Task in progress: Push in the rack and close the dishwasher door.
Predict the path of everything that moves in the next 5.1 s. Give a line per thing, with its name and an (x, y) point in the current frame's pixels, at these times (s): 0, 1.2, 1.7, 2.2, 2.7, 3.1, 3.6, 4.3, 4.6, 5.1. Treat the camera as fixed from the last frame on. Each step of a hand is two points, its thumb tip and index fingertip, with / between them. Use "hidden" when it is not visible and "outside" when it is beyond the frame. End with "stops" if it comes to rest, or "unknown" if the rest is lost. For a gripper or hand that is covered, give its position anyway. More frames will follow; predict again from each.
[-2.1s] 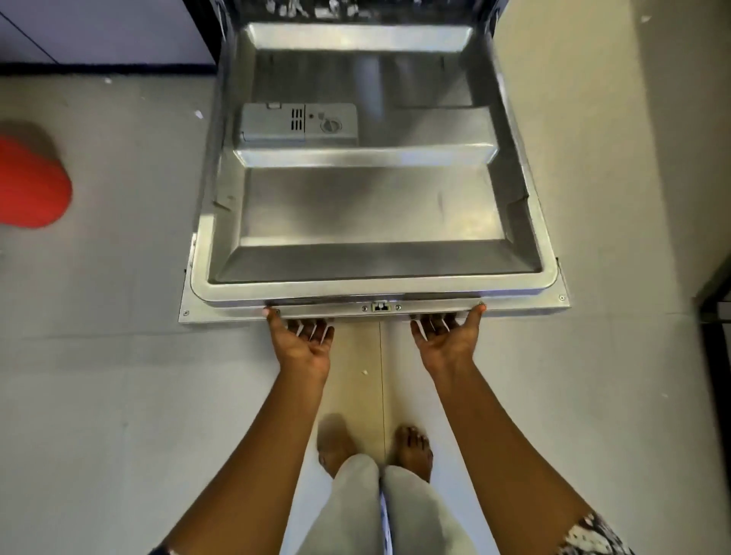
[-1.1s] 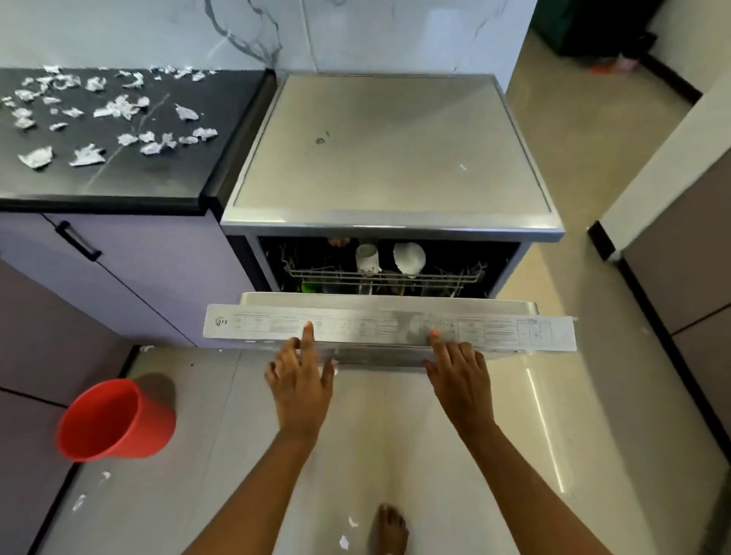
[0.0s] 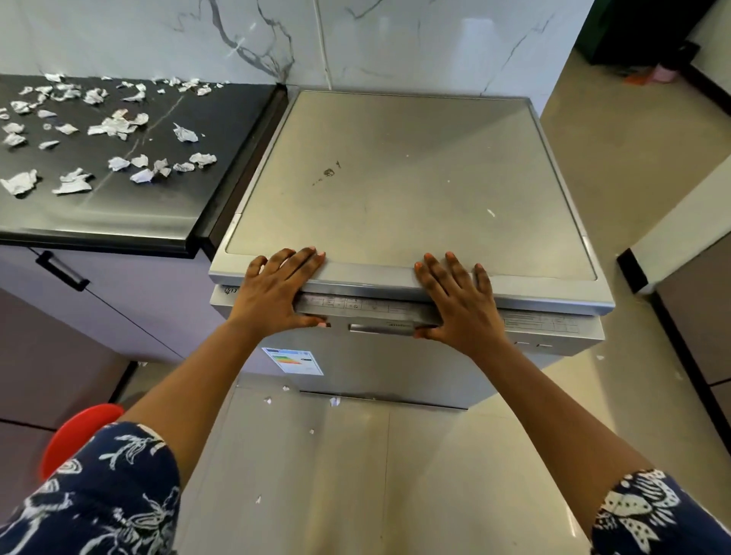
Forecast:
stainless steel dishwasher door: (394, 357) (392, 350) hidden hidden hidden hidden hidden (372, 353) stops
left hand: (329, 317)/(317, 256) (313, 279)/(317, 249) (170, 30)/(168, 4) outside outside outside (244, 162)/(253, 154) (241, 282)/(234, 247) (243, 291)/(229, 260) (236, 293)/(222, 260)
right hand: (415, 338)/(424, 265) (421, 316)/(424, 278) (259, 67)/(275, 64) outside outside outside (291, 152)/(302, 147) (310, 294)/(325, 258) (307, 286)/(321, 260) (311, 292)/(321, 266)

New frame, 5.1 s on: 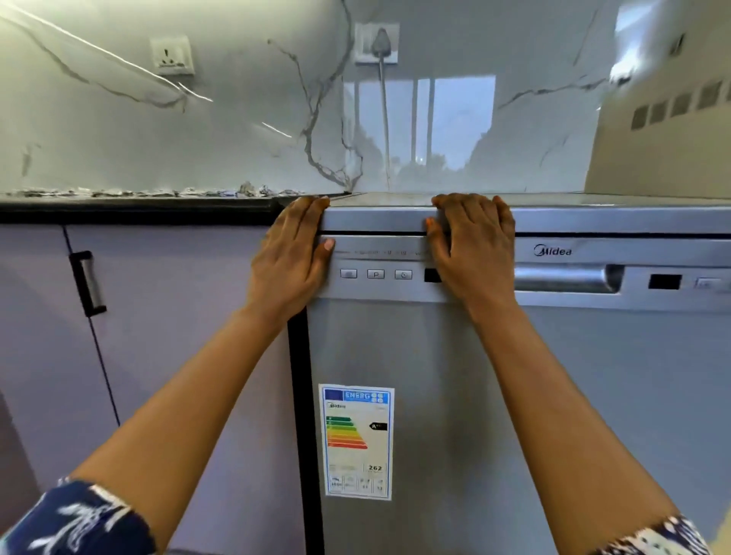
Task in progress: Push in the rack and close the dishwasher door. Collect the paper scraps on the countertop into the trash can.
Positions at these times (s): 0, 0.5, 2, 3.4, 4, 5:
white paper scraps: (171, 191) (171, 191) (171, 191) (171, 191) (171, 191) (200, 200)
left hand: (327, 236)/(318, 197) (314, 264)/(294, 210) (341, 234)/(329, 192) (379, 228)/(363, 206) (317, 208)/(323, 201) (157, 179)/(151, 174)
right hand: (435, 216)/(441, 202) (361, 309)/(357, 269) (475, 219)/(476, 191) (479, 218)/(486, 205) (427, 220)/(434, 210) (255, 186)/(279, 176)

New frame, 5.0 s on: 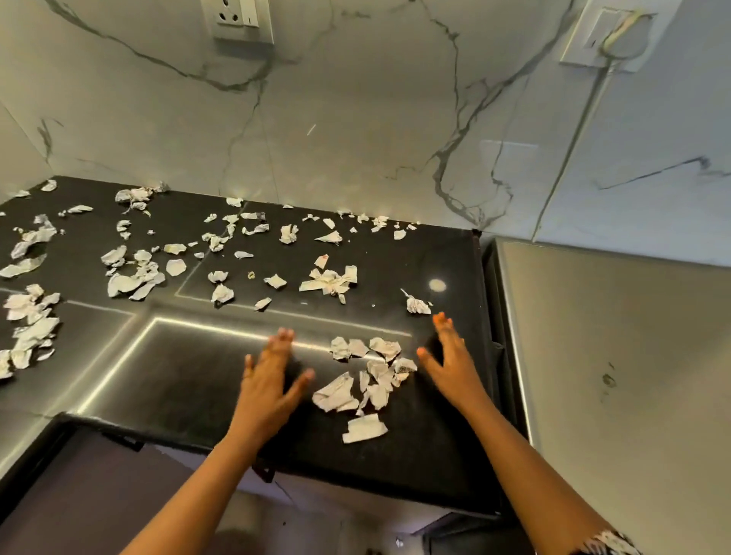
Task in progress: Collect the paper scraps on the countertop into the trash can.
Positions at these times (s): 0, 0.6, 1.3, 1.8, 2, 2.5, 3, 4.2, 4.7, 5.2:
white paper scraps: (326, 303) (326, 304) (331, 327) (336, 317) (338, 318) (341, 311) (343, 304) (343, 328) (349, 321) (351, 333)
left hand: (315, 372)/(290, 329) (266, 294)/(260, 281) (263, 250)/(244, 234) (288, 233)/(281, 218) (277, 219)/(261, 211) (319, 224)/(323, 220) (305, 219)/(318, 220) (291, 238)/(286, 230) (317, 246)/(326, 247) (310, 302)/(293, 288)
right hand: (417, 348)/(438, 312) (396, 271)/(393, 264) (393, 238)/(406, 227) (403, 228)/(410, 221) (409, 220)/(413, 222) (392, 219)/(388, 216) (367, 216)/(361, 221) (336, 237)/(331, 239) (372, 241)/(360, 248) (390, 302)/(407, 277)

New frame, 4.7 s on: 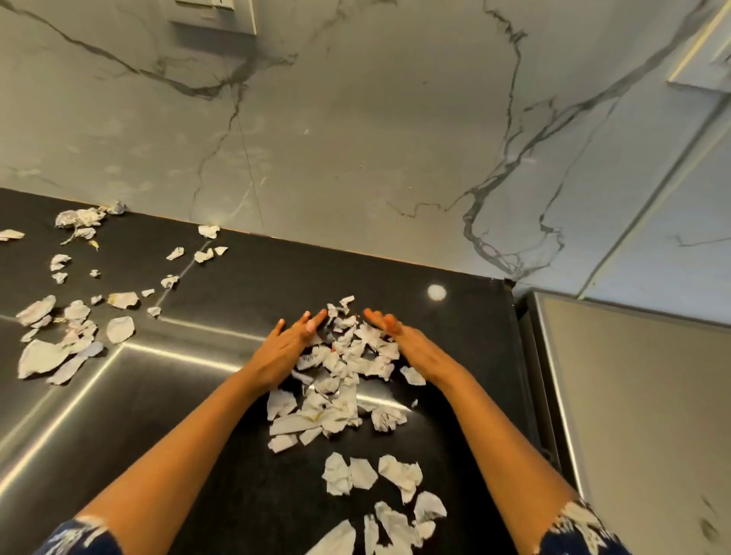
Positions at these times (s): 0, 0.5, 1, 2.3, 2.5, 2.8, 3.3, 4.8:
white paper scraps: (348, 395) (357, 445) (348, 412) outside outside outside (2, 360) outside
left hand: (310, 320)/(322, 306) (295, 436)/(275, 381) (349, 488)/(298, 416) outside outside outside outside outside
right hand: (385, 314)/(367, 311) (412, 419)/(433, 368) (361, 481)/(389, 400) (103, 384)/(95, 342) outside (39, 335)/(45, 314) outside outside

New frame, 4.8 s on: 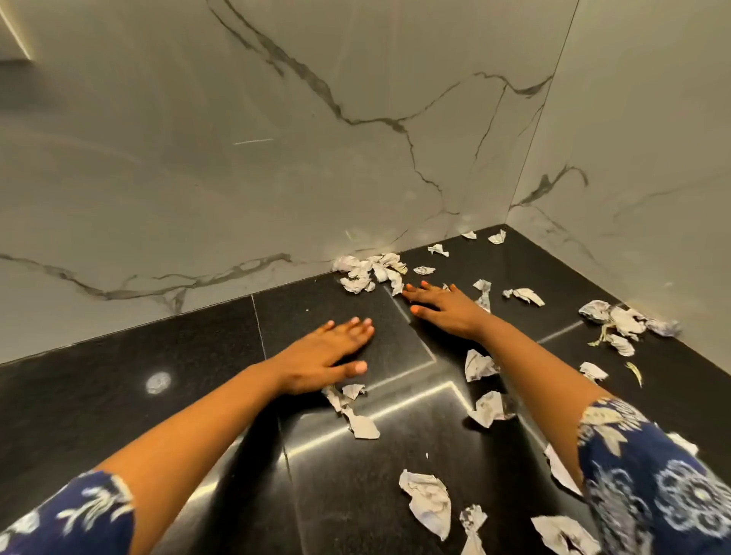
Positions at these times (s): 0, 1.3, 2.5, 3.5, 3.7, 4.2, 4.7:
white paper scraps: (468, 395) (450, 377) (452, 376) (565, 458) (579, 490) (552, 521) outside
left hand: (363, 365)/(371, 324) (413, 307)/(423, 294) (411, 288)/(406, 268) (504, 333)/(488, 313) (573, 379)/(565, 352) (377, 392)/(360, 365) (486, 445)/(471, 405)
right hand: (412, 309)/(403, 295) (457, 251)/(441, 257) (474, 270)/(460, 266) (662, 349)/(641, 332) (649, 369)/(614, 358) (597, 461)/(595, 411) (676, 476)/(665, 437)

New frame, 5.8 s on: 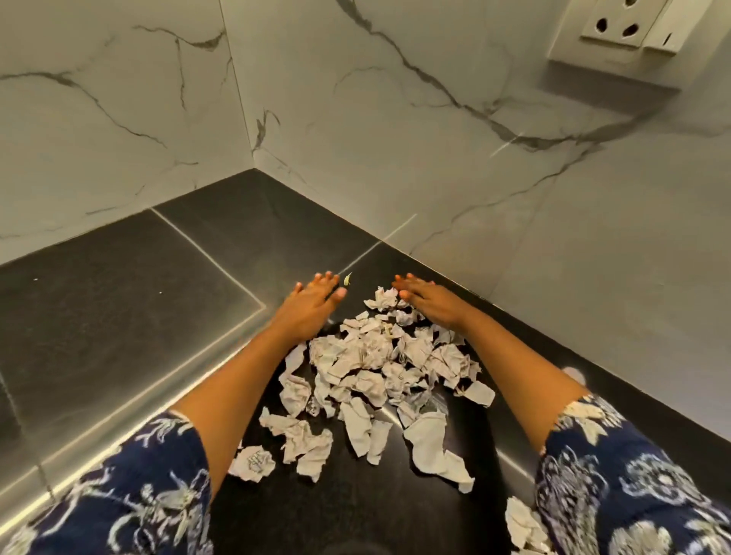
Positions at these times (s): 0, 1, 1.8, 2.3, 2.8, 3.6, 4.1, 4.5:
white paper scraps: (371, 372) (431, 453) (479, 495) (495, 523) outside outside outside outside
left hand: (343, 291)/(336, 275) (390, 348)/(390, 333) (376, 377)/(352, 351) (426, 354)/(411, 337) (432, 431)/(442, 404) (446, 428)/(409, 394) (456, 419)/(459, 395) outside/(460, 516)
right hand: (402, 294)/(395, 281) (462, 353)/(442, 355) (474, 373)/(455, 357) (498, 361)/(483, 337) (557, 468)/(530, 438) (709, 490)/(691, 466) (642, 492)/(598, 452) outside

